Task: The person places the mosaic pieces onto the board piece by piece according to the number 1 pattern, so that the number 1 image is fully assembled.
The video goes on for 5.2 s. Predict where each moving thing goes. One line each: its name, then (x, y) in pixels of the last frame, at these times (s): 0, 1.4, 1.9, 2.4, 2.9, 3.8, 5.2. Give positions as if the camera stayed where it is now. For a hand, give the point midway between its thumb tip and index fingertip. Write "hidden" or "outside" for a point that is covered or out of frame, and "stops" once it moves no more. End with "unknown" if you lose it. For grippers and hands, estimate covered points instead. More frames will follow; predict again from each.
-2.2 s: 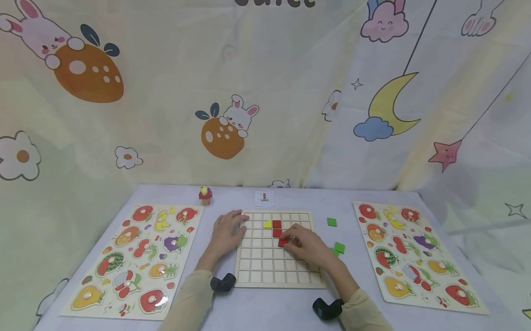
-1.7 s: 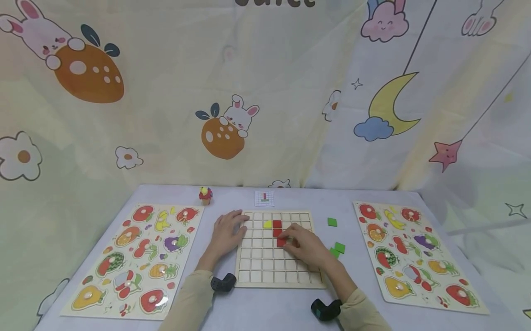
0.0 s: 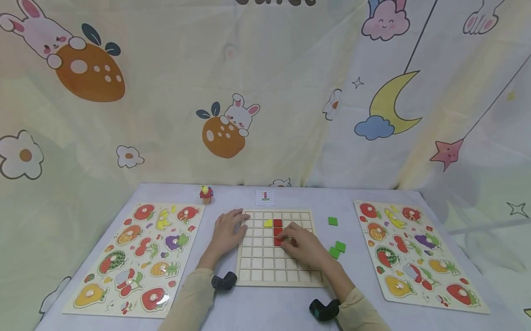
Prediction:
green square mosaic tile: (333, 221) (333, 221) (330, 222) (328, 224) (325, 224) (312, 225) (293, 232)
right hand: (281, 244) (325, 221) (330, 223) (330, 225) (328, 226) (314, 226) (294, 233)

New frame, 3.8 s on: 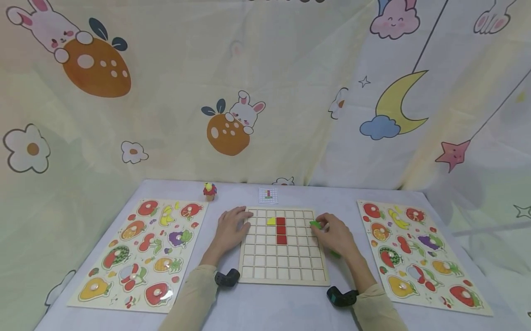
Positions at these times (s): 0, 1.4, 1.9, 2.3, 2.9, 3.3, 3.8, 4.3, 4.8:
green square mosaic tile: (315, 224) (296, 231) (291, 234) (285, 237) (275, 244) (273, 248) stops
right hand: (317, 225) (297, 232) (291, 236) (286, 240) (276, 247) (274, 251) (273, 251) (274, 250) (290, 242)

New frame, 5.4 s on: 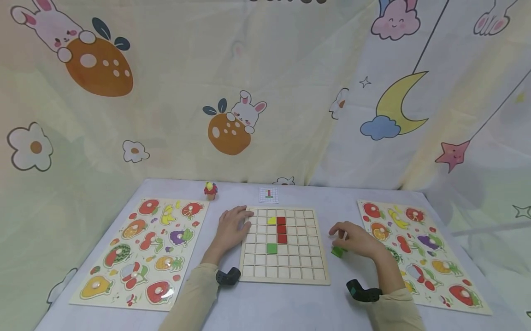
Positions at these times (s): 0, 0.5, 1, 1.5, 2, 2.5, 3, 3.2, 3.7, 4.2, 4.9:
green square mosaic tile: (337, 251) (328, 237) (329, 235) (326, 232) (324, 231) (317, 231) (311, 232) (308, 233) (299, 238) (292, 242) (284, 248)
right hand: (333, 242) (330, 237) (330, 238) (327, 236) (324, 233) (318, 234) (311, 234) (308, 235) (299, 240) (292, 245) (285, 251)

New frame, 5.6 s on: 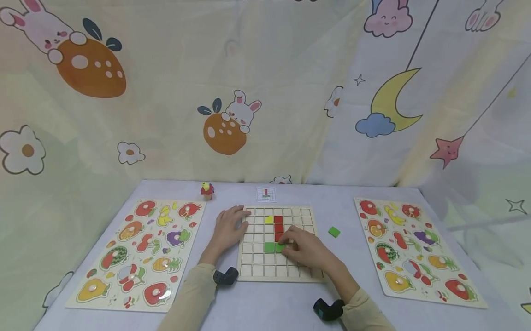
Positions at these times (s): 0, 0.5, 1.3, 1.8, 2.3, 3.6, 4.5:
green square mosaic tile: (334, 232) (334, 232) hidden hidden (334, 229) (331, 229) (317, 229)
right hand: (282, 250) (287, 245) (311, 232) (327, 228) (334, 230) (331, 230) (317, 230)

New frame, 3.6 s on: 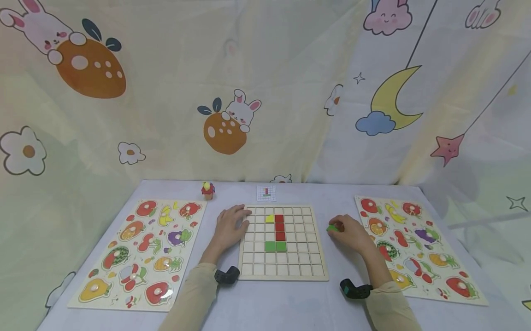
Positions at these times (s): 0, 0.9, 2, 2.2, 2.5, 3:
green square mosaic tile: (332, 228) (318, 228) (301, 234) (299, 236) (294, 243) (291, 246)
right hand: (332, 229) (318, 229) (300, 236) (297, 238) (293, 245) (291, 249)

